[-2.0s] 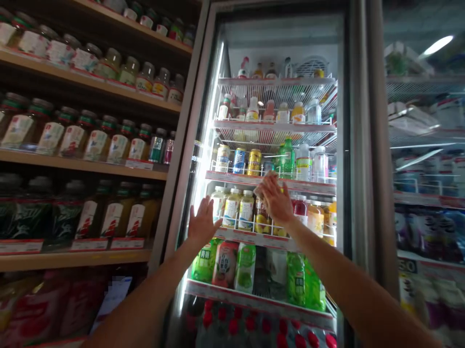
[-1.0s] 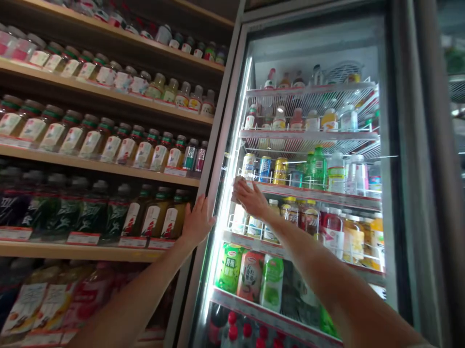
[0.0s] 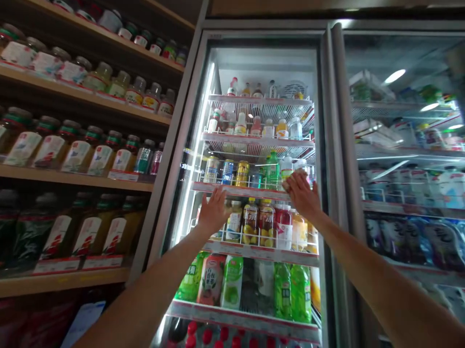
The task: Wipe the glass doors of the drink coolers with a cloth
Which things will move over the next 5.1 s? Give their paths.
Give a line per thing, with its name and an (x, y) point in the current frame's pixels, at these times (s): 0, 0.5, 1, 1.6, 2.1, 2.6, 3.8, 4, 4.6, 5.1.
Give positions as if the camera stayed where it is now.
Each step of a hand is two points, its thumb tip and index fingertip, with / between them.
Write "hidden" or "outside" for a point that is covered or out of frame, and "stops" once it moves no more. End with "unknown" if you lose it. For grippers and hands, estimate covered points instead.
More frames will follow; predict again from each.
small brownish cloth: (294, 181) (312, 187) (314, 217) (269, 286) (255, 279) (250, 265) (279, 272) (289, 302) (315, 263) (318, 258)
left hand: (229, 209)/(226, 191) (237, 212)/(230, 193) (241, 245)/(235, 221) (238, 289)/(236, 261) (232, 306)/(234, 276) (221, 315)/(225, 285) (239, 311)/(244, 284) (245, 312)/(251, 286) (254, 299)/(257, 271) (244, 280)/(245, 256)
right hand: (290, 192)/(285, 182) (306, 196)/(306, 184) (303, 233)/(302, 218) (273, 297)/(261, 284) (256, 299)/(245, 286) (250, 293)/(241, 278) (280, 298)/(271, 281) (289, 313)/(278, 296) (310, 281)/(306, 262) (310, 273)/(308, 255)

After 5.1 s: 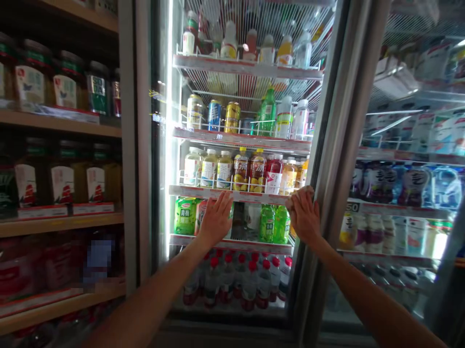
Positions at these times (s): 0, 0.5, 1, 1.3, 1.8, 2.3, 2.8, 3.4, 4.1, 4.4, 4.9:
small brownish cloth: (300, 199) (254, 186) (224, 200) (213, 174) (195, 191) (194, 197) (196, 184) (185, 227) (244, 226) (255, 233) (277, 225)
left hand: (231, 218)/(232, 199) (214, 220)/(216, 201) (197, 219)/(198, 201) (185, 214)/(184, 196) (169, 217)/(168, 198) (175, 218)/(174, 198) (161, 219)/(160, 201) (159, 247)/(164, 226) (209, 261)/(213, 238) (224, 260)/(228, 239) (231, 257)/(236, 238)
right hand: (291, 211)/(291, 197) (251, 204)/(246, 190) (226, 211)/(217, 202) (213, 192)/(206, 181) (197, 202)/(187, 195) (198, 206)/(187, 201) (199, 199)/(188, 191) (186, 244)/(177, 236) (244, 244)/(236, 232) (254, 244)/(248, 233) (272, 241)/(268, 228)

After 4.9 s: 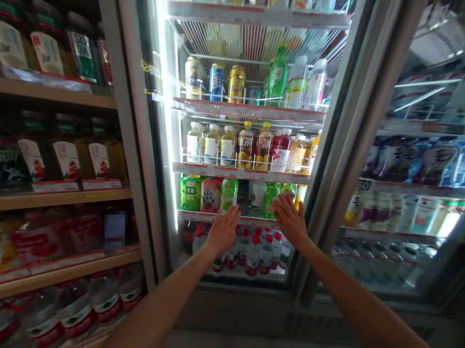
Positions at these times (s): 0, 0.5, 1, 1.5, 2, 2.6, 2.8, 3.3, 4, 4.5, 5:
small brownish cloth: (282, 201) (304, 202) (289, 206) (267, 205) (257, 193) (246, 195) (242, 186) (220, 177) (214, 173) (223, 162) (216, 153)
left hand: (235, 230)/(240, 213) (244, 227)/(250, 211) (239, 225)/(245, 209) (238, 219)/(244, 202) (231, 214)/(236, 198) (222, 214)/(226, 198) (213, 212)/(218, 196) (191, 207)/(193, 189) (183, 210)/(188, 192) (188, 201)/(189, 182) (189, 165)/(187, 147)
right hand: (276, 216)/(272, 205) (294, 213)/(297, 199) (282, 217)/(281, 205) (265, 213)/(259, 202) (257, 205)/(250, 194) (248, 205)/(239, 195) (242, 199)/(233, 189) (221, 194)/(212, 185) (214, 187)/(205, 179) (222, 177)/(215, 167) (212, 166)/(206, 155)

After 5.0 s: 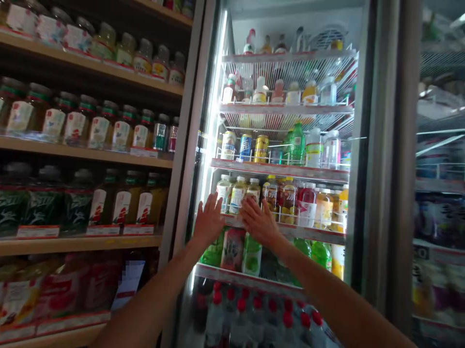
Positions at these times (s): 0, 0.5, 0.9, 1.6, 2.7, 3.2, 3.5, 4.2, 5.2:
small brownish cloth: (248, 206) (285, 194) (308, 196) (313, 204) (337, 202) (303, 199) (320, 191) (302, 201) (286, 203)
left hand: (222, 216)/(222, 198) (258, 204)/(255, 188) stops
right hand: (244, 218)/(238, 207) (285, 207)/(279, 195) (303, 205)/(300, 192) (310, 213)/(310, 197) (323, 211)/(328, 196) (297, 209)/(294, 194) (307, 201)/(309, 185) (294, 214)/(289, 200) (283, 219)/(278, 204)

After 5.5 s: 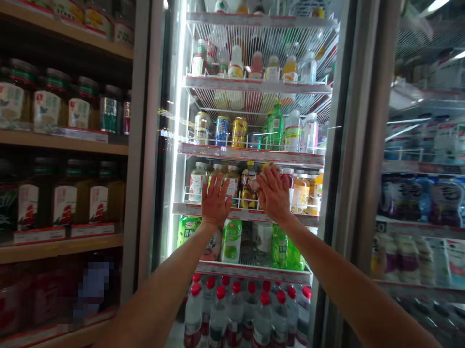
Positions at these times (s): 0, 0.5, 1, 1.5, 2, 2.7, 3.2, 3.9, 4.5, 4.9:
small brownish cloth: (264, 181) (251, 180) (224, 215) (224, 211) (231, 212) (233, 232) (248, 209) (253, 234) (276, 224) (290, 217)
left hand: (231, 196)/(230, 179) (210, 203)/(213, 187) (203, 200)/(198, 182) stops
right hand: (259, 195)/(255, 182) (246, 193)/(241, 179) (230, 218)/(220, 210) (227, 225)/(216, 216) (233, 229)/(224, 220) (236, 244)/(225, 236) (246, 226)/(239, 216) (254, 246)/(243, 239) (274, 239)/(265, 226) (286, 229)/(281, 215)

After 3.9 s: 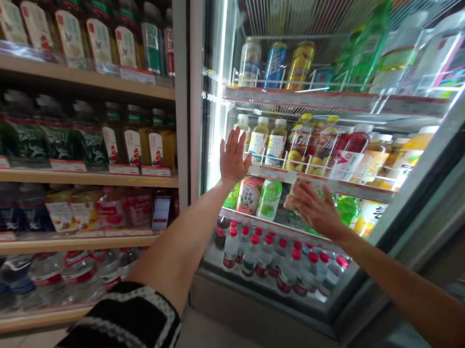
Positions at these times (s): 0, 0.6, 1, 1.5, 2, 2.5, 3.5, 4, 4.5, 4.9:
small brownish cloth: (299, 195) (332, 189) (356, 184) (337, 187) (387, 156) (342, 138) (282, 147) (298, 150) (245, 127) (266, 139)
left hand: (252, 153)/(245, 133) (251, 153)/(244, 131) (251, 153)/(245, 130) (249, 153)/(244, 130) (249, 152)/(244, 130) (249, 153)/(244, 131) (248, 152)/(244, 132) (302, 164)/(305, 138) (259, 138)/(254, 116) (279, 152)/(280, 131)
right hand: (298, 206)/(287, 198) (325, 204)/(318, 189) (344, 196)/(343, 180) (335, 198)/(330, 182) (361, 172)/(382, 148) (325, 155)/(329, 134) (280, 158)/(275, 139) (330, 157)/(340, 126) (367, 157)/(393, 129) (373, 160)/(398, 133)

